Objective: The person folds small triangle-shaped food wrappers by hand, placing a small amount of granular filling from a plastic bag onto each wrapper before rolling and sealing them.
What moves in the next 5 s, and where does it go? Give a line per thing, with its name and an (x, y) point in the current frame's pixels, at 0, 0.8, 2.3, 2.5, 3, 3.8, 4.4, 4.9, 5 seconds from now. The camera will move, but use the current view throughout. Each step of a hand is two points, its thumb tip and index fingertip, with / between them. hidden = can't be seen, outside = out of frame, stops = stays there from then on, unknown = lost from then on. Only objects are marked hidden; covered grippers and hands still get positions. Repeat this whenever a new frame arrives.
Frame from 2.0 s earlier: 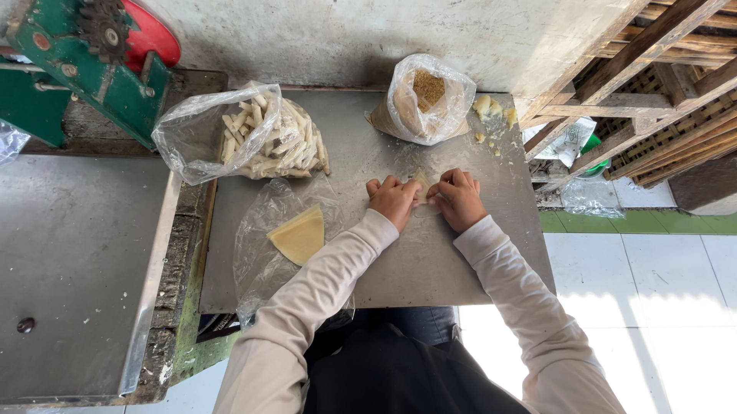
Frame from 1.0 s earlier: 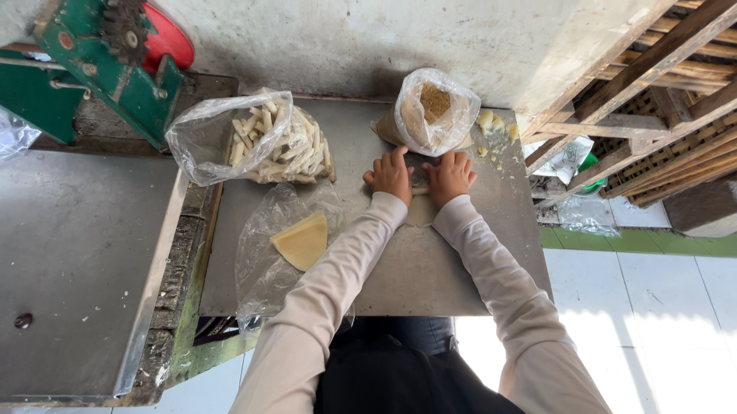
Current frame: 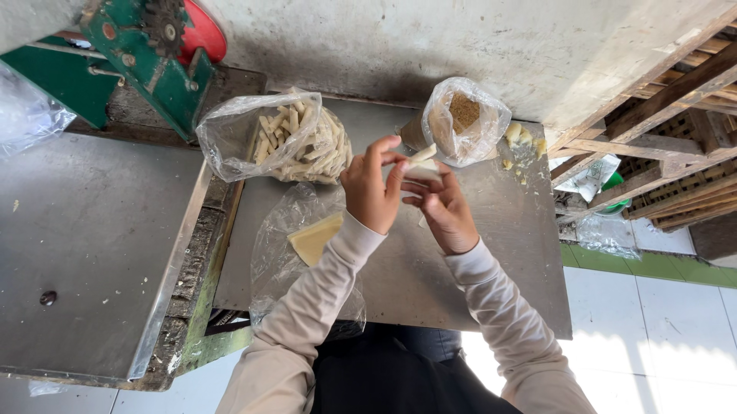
thin triangular wrapper: (424, 173) (445, 203) (450, 218) stops
small metal spoon: hidden hidden hidden hidden (474, 112) (473, 121) (489, 115) (509, 144) (514, 172)
left hand: (405, 163)/(396, 140) (378, 178)/(359, 152) (434, 226)/(430, 203) (436, 229)/(430, 206) (419, 210)/(414, 198) (429, 232)/(428, 206) stops
right hand: (433, 198)/(425, 165) (462, 198)/(454, 195) (467, 203)/(480, 190) (479, 162)/(500, 141) (479, 115)/(482, 108) (488, 124)/(482, 121) (522, 116)/(509, 114) (558, 155)/(546, 150) (560, 182)/(547, 178)

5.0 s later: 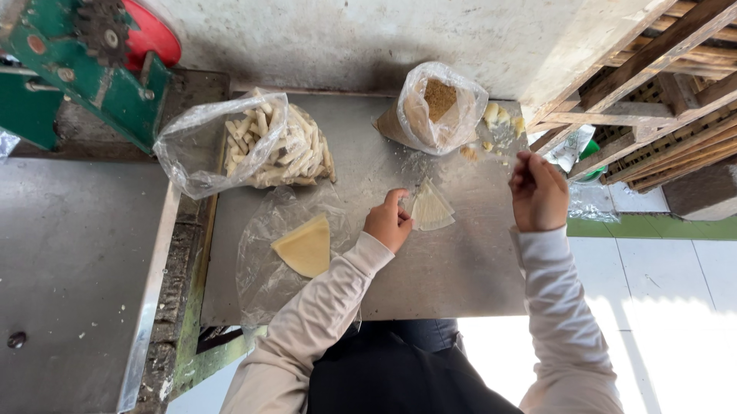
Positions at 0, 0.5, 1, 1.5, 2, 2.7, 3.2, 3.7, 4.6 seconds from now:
small metal spoon: (489, 154) (448, 215) (498, 131) hidden hidden hidden hidden hidden hidden
left hand: (410, 220)/(405, 194) (412, 220)/(408, 194) (417, 213)/(417, 191) (427, 229)/(427, 198) (424, 223)/(434, 203) (425, 218)/(436, 201) (426, 208)/(426, 185) (426, 213)/(428, 198) (423, 200)/(420, 187)
right hand: (535, 160)/(522, 158) (479, 212)/(471, 209) (525, 131)/(512, 127) (460, 193)/(467, 194) (444, 215)/(448, 208) (435, 219)/(442, 209) (432, 211)/(432, 205) (433, 220)/(436, 211) (433, 202)/(435, 199)

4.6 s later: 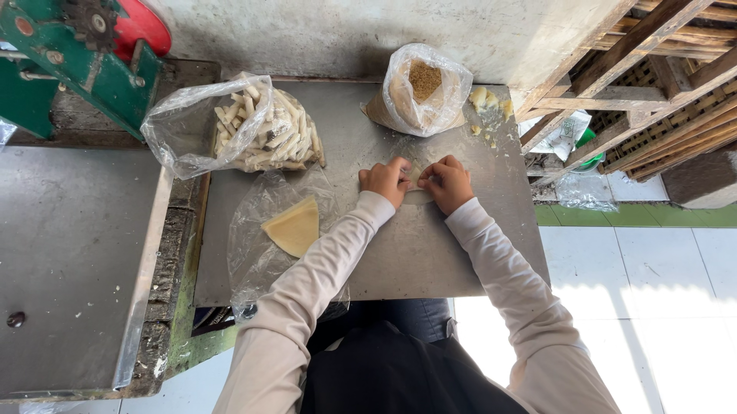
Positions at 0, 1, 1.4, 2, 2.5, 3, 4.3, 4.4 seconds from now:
thin triangular wrapper: (415, 185) (410, 170) hidden hidden hidden hidden hidden hidden
thin triangular wrapper: (417, 199) (417, 199) (417, 199) (417, 199) (417, 199) (417, 184) stops
small metal spoon: hidden hidden hidden (415, 94) (432, 76) (423, 62) (449, 92) (458, 116)
left hand: (412, 183)/(409, 169) (411, 176)/(408, 159) (293, 133)/(276, 115) (363, 171)/(351, 148) (393, 179)/(388, 163) (401, 191)/(397, 167) stops
right hand: (423, 185)/(425, 182) (434, 140)/(439, 144) (470, 121)/(477, 115) (417, 109)/(408, 98) (449, 71)/(443, 69) (435, 66)/(432, 58) (473, 97)/(471, 92) (484, 125)/(481, 120)

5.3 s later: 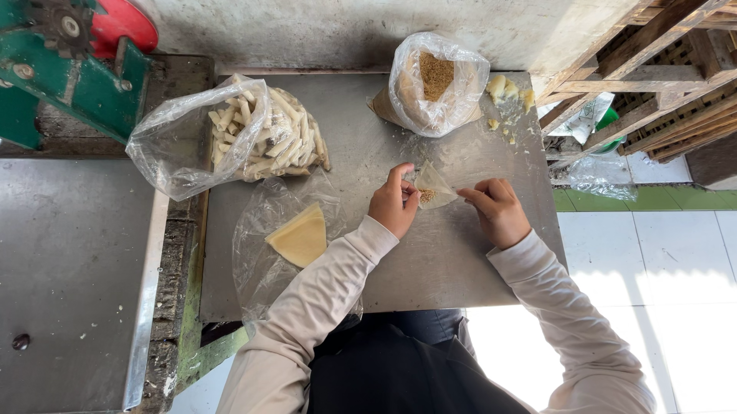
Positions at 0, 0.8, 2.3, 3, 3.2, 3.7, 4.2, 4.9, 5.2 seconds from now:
thin triangular wrapper: (432, 189) (432, 188) (421, 182) (425, 181) (423, 181) (423, 178) (421, 167) (421, 156) (404, 160)
left hand: (418, 194)/(410, 167) (420, 199)/(423, 172) (413, 185)/(413, 162) (423, 185)/(413, 166) (423, 183)/(421, 170) (420, 178)/(414, 163) (416, 166)/(410, 154) (413, 155)/(410, 144) (392, 157)/(388, 147)
right hand: (469, 200)/(463, 191) (451, 183)/(459, 180) (428, 184)/(431, 175) (425, 186)/(437, 185) (424, 185)/(432, 176) (429, 178)/(433, 172) (427, 163)/(433, 155) (446, 167)/(434, 158) (435, 208)/(409, 205)

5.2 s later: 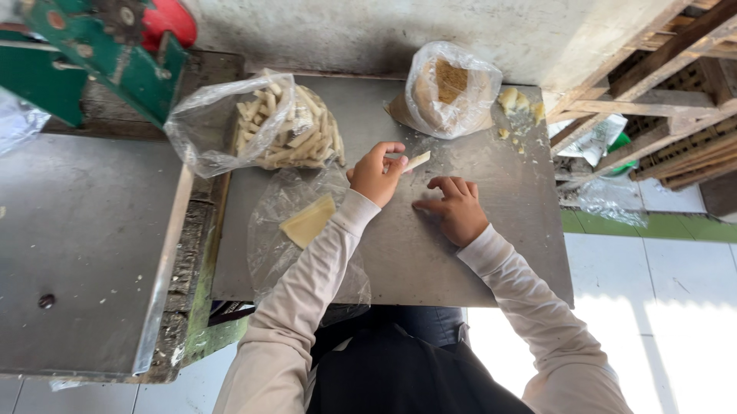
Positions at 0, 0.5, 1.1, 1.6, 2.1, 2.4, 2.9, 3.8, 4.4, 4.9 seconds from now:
thin triangular wrapper: (416, 161) (402, 163) (392, 168) hidden hidden hidden hidden hidden hidden hidden
stack of yellow triangular wrappers: (307, 221) (307, 221) (307, 221) (307, 221) (307, 221) (320, 238) (313, 222) (321, 223) stops
flat clear plastic bag: (290, 238) (290, 238) (290, 238) (290, 238) (290, 238) (290, 238) (317, 259) (321, 247) stops
pale translucent triangular wrappers: hidden hidden hidden hidden hidden hidden (296, 214) (407, 276) (404, 302) (381, 255)
left hand: (404, 158)/(401, 149) (390, 166)/(385, 153) (378, 169)/(370, 154) (231, 122)/(197, 96) (306, 224)/(294, 200) (313, 225)/(311, 217) (299, 207)/(299, 199) (395, 282)/(396, 246) (398, 288)/(396, 271) (363, 247)/(359, 228)
right hand: (443, 211)/(417, 206) (436, 186)/(405, 169) (429, 176)/(392, 168) (417, 186)/(392, 176) (426, 196)/(407, 189) (424, 203)/(408, 198) (418, 217)/(403, 215) (413, 288)/(412, 279) (414, 313)/(414, 301) (460, 186)/(458, 177)

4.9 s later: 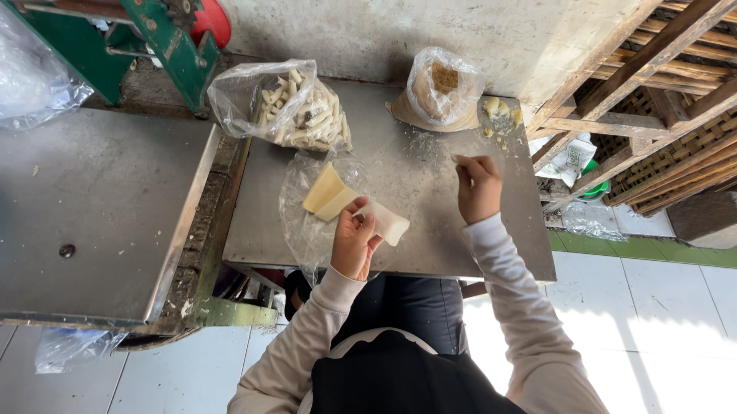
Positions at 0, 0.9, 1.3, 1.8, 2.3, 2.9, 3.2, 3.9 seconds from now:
pale translucent triangular wrappers: (386, 222) (428, 167) (437, 176) (436, 184) stops
small bunch of pale triangular wrappers: (337, 205) (337, 205) (337, 205) (337, 205) (337, 205) (346, 199) (344, 195) (437, 190)
left hand: (370, 215)/(367, 201) (422, 164)/(417, 145) (423, 180)/(418, 163) (423, 193)/(417, 175) (423, 198)/(419, 178) (358, 216)/(348, 181) (342, 190)/(338, 178) (430, 198)/(425, 184)
right hand: (458, 169)/(456, 161) (446, 166)/(432, 168) (450, 175)/(455, 167) (449, 184)/(453, 177) (449, 185)/(451, 178) (452, 174)/(466, 167) (454, 176)/(459, 170) (457, 195)/(458, 190)

